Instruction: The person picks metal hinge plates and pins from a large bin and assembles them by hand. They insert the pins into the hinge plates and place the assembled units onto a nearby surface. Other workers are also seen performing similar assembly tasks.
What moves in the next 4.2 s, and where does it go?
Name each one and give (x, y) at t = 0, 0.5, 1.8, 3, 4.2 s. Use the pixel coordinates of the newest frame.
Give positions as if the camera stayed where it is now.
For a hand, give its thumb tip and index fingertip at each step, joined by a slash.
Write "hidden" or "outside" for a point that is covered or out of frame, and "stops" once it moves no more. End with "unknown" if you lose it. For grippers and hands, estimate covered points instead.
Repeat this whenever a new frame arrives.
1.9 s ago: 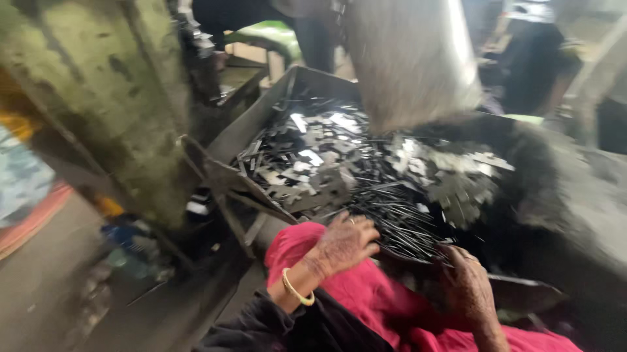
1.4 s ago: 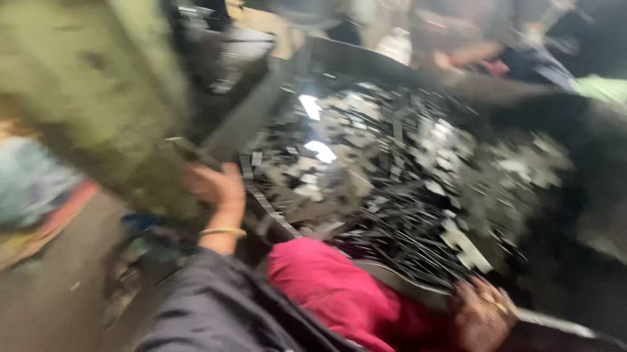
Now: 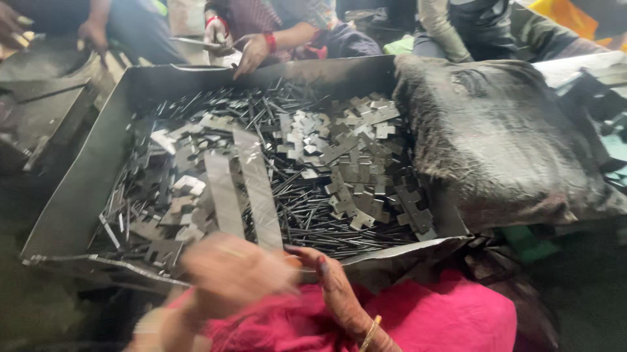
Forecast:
U-shaped metal rod: (243, 196) (385, 180) (358, 202) (118, 261) (124, 272)
left hand: (272, 266)/(265, 260) (373, 251)/(382, 233) (367, 262)/(364, 247) (89, 241)/(97, 241) (267, 245)/(270, 237)
right hand: (319, 254)/(291, 250) (381, 196)/(368, 186) (367, 218)/(376, 196) (291, 242)/(289, 221) (296, 216)/(295, 206)

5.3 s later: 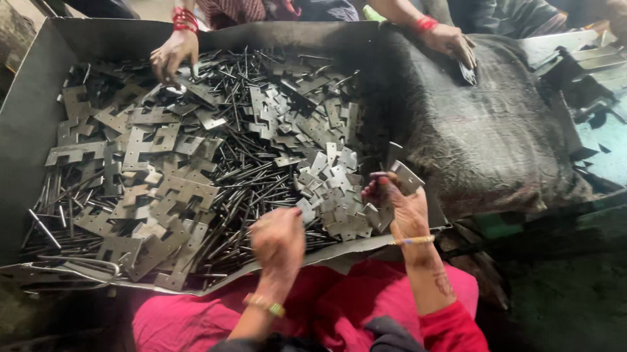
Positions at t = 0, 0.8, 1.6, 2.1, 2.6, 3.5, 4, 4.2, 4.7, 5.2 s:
steel hinge assembly: (397, 179) (329, 241) (319, 225) (322, 227) (458, 107) (463, 123) (463, 123) (463, 123) (463, 123) hidden
steel hinge assembly: hidden hidden hidden hidden hidden (211, 208) (408, 190) (380, 209) (313, 225) (288, 213)
left hand: (299, 216)/(297, 214) (248, 226)/(247, 218) (315, 237)/(300, 222) (272, 224)/(274, 217) (183, 174)/(175, 181) (208, 207)/(210, 207) (332, 190)/(329, 180) (320, 196)/(323, 195) (260, 207)/(256, 198) (304, 226)/(294, 215)
right hand: (382, 178)/(376, 176) (334, 211)/(321, 212) (330, 209)/(317, 203) (328, 233)/(325, 216) (446, 111)/(478, 96) (259, 200)/(261, 200) (416, 175)/(408, 175) (387, 199)/(381, 191) (314, 206)/(304, 206) (309, 205)/(303, 198)

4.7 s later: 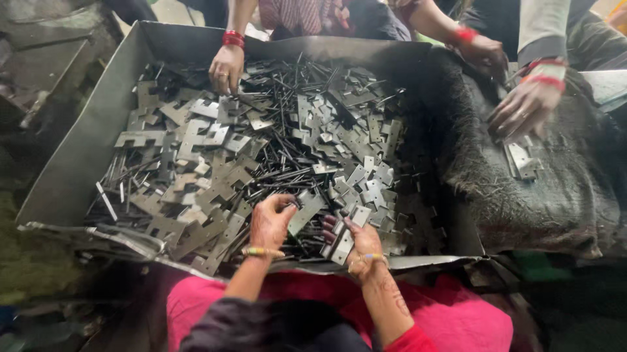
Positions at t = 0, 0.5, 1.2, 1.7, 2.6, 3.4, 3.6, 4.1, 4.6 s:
steel hinge assembly: (347, 233) (326, 217) (458, 174) (527, 167) (527, 167) (527, 167) (527, 167) hidden hidden
steel hinge assembly: hidden hidden hidden (290, 189) (392, 180) (373, 235) (366, 234) (349, 238) (360, 239)
notched hinge plate: hidden hidden hidden hidden hidden hidden (262, 202) (271, 202) (294, 193)
left hand: (296, 209)/(293, 200) (337, 232)/(327, 220) (214, 195)/(198, 183) (294, 202)/(290, 196) (326, 198)/(321, 193) (273, 189)/(270, 187) (255, 229)/(254, 222) (264, 203)/(256, 195) (295, 207)/(303, 194)
right hand: (348, 216)/(337, 214) (343, 213)/(337, 206) (463, 189)/(476, 183) (339, 225)/(337, 215) (390, 172)/(382, 172) (377, 220)/(367, 216) (372, 221)/(362, 216) (351, 222)/(342, 216) (364, 229)/(357, 218)

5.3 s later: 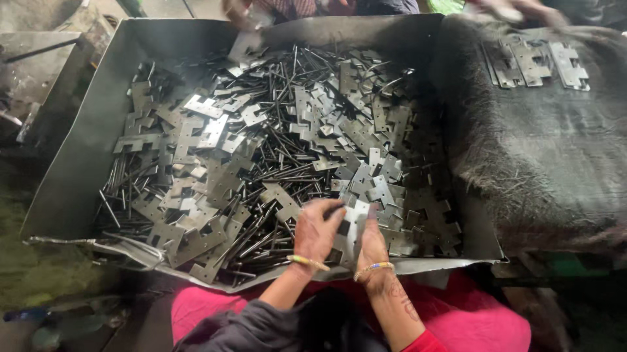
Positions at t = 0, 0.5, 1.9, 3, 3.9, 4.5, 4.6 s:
steel hinge assembly: (353, 229) (316, 247) (555, 155) (555, 155) hidden hidden hidden
steel hinge assembly: hidden hidden hidden (432, 239) (360, 223) (362, 259) (394, 236)
left hand: (344, 208)/(341, 199) (308, 257)/(306, 245) (258, 220)/(241, 196) (364, 190)/(357, 184) (348, 232)/(341, 219) (340, 242)/(340, 226) (291, 188)/(279, 198)
right hand: (362, 218)/(350, 211) (326, 234)/(333, 200) (333, 179)/(324, 173) (436, 221)/(426, 213) (378, 203)/(351, 208) (381, 259)/(377, 245) (407, 246)/(407, 232)

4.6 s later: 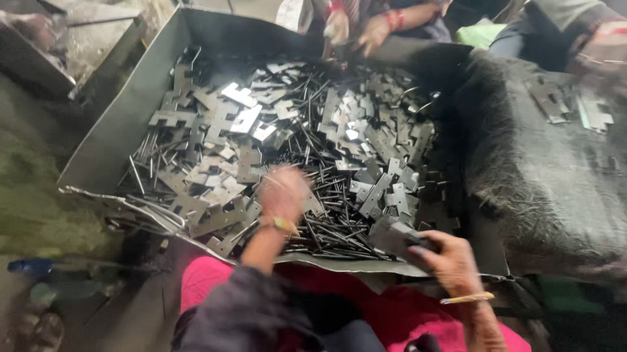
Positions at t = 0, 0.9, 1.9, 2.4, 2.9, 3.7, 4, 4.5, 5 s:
steel hinge assembly: (400, 238) (562, 186) (562, 186) (562, 186) (562, 186) hidden hidden hidden hidden
steel hinge assembly: hidden (239, 149) (399, 174) (421, 233) (394, 228) (366, 227) (359, 246) (388, 221) (539, 181)
left hand: (303, 184)/(291, 192) (238, 164)/(236, 159) (351, 211)/(347, 208) (337, 208)/(330, 204) (328, 210)/(311, 203) (360, 247)/(356, 243) (351, 253)/(354, 237) (251, 178)/(253, 177) (291, 169)/(285, 161)
right hand: (409, 250)/(410, 238) (373, 218)/(386, 189) (404, 176)/(405, 167) (435, 215)/(425, 214) (394, 220)/(389, 212) (364, 225)/(363, 215) (370, 256)/(369, 245) (402, 231)/(404, 228) (529, 183)/(572, 183)

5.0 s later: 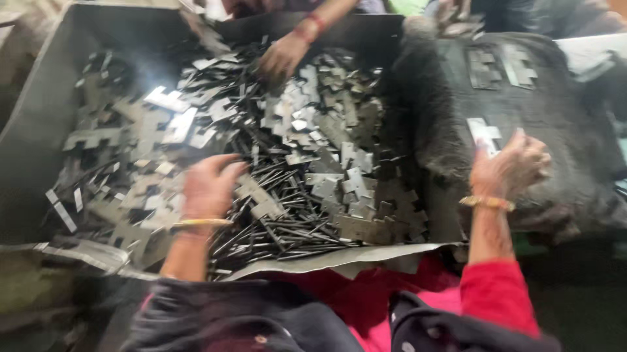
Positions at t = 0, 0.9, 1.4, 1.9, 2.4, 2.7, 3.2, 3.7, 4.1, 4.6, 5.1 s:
steel hinge assembly: (485, 139) (492, 153) (492, 153) hidden hidden hidden hidden hidden hidden hidden hidden
steel hinge assembly: hidden (346, 167) (381, 217) (382, 223) (342, 214) (317, 236) (296, 277) (484, 133) (487, 143) stops
notched hinge plate: hidden hidden hidden hidden hidden hidden hidden (186, 249) (280, 213) (282, 253) hidden
steel hinge plate with pin: hidden hidden hidden hidden hidden hidden hidden hidden hidden (315, 197) (396, 175)
left hand: (240, 167)/(234, 159) (293, 194)/(292, 193) (326, 196)/(328, 184) (325, 209)/(321, 193) (320, 216)/(316, 200) (322, 247)/(300, 230) (286, 261)/(285, 244) (194, 233)/(181, 227) (276, 198)/(269, 195) (238, 204)/(240, 197) (307, 186)/(305, 174)
right hand: (476, 143)/(513, 137) (337, 173)/(337, 175) (381, 204)/(373, 201) (376, 210)/(367, 202) (360, 204)/(334, 198) (324, 221)/(308, 219) (329, 264)/(321, 245) (480, 139)/(492, 131) (317, 238)/(312, 195) (310, 208)/(324, 206) (379, 185)/(382, 180)

